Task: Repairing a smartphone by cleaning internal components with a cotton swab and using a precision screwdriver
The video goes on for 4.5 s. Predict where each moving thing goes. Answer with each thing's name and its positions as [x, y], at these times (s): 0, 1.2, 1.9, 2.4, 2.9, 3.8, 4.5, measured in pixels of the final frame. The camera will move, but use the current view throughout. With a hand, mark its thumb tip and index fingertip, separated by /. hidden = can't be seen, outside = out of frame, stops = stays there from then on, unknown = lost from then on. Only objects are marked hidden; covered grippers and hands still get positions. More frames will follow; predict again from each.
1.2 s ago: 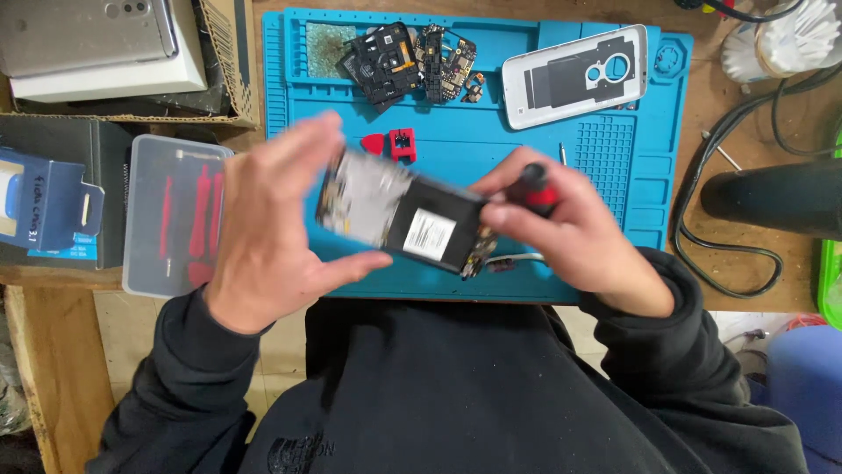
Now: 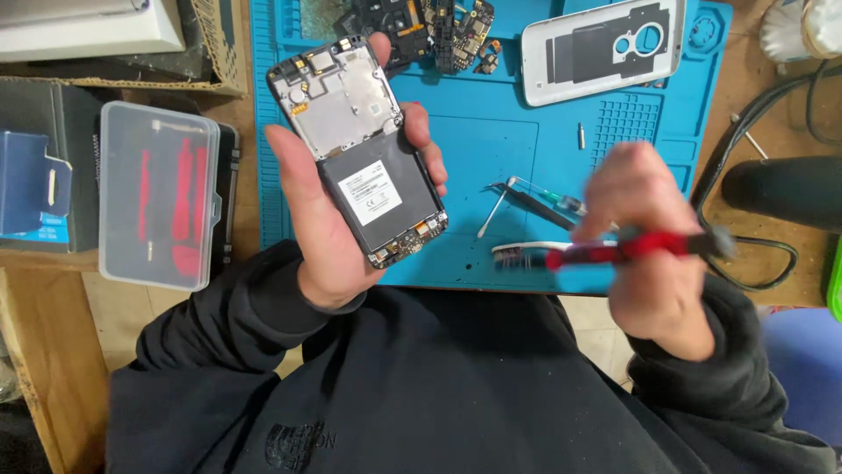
red and black precision screwdriver: [618, 249] [578, 255] [527, 246] [529, 254] [528, 251] [531, 245] [534, 243]
left hand: [272, 140]/[382, 49] [282, 145]/[401, 49] [307, 143]/[380, 60] [317, 145]/[383, 52] [323, 148]/[381, 56] [319, 145]/[381, 50] [323, 142]/[377, 37]
right hand: [653, 240]/[586, 245] [613, 268]/[680, 243] [552, 267]/[525, 219] [564, 291]/[586, 204] [551, 269]/[587, 240] [577, 247]/[575, 220] [562, 243]/[577, 228]

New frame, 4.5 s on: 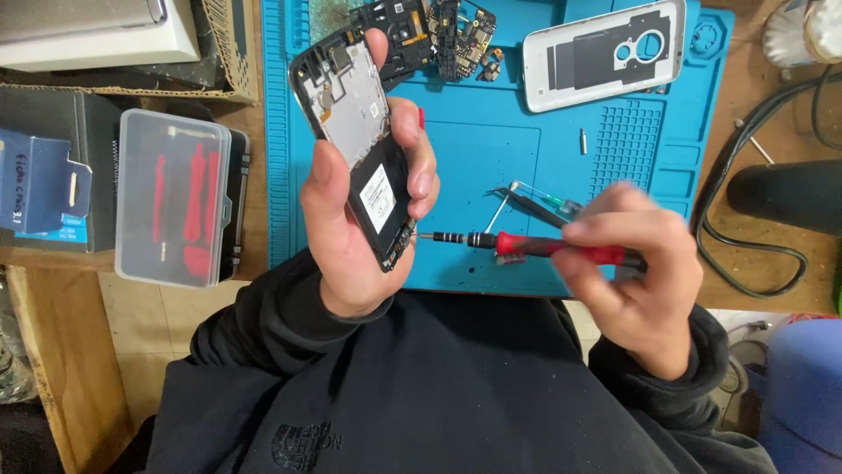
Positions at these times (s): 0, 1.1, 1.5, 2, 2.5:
opened smartphone with exposed battery: [355, 149] [347, 145] [347, 147] [348, 145] [291, 137]
red and black precision screwdriver: [533, 246] [530, 244] [534, 246] [537, 252] [550, 228]
left hand: [325, 148]/[378, 49] [316, 148]/[367, 44] [319, 153]/[367, 46] [319, 153]/[367, 47] [247, 155]/[307, 44]
right hand: [561, 246]/[575, 231] [532, 279]/[583, 217] [554, 260]/[571, 232] [566, 261]/[584, 245] [581, 246]/[604, 232]

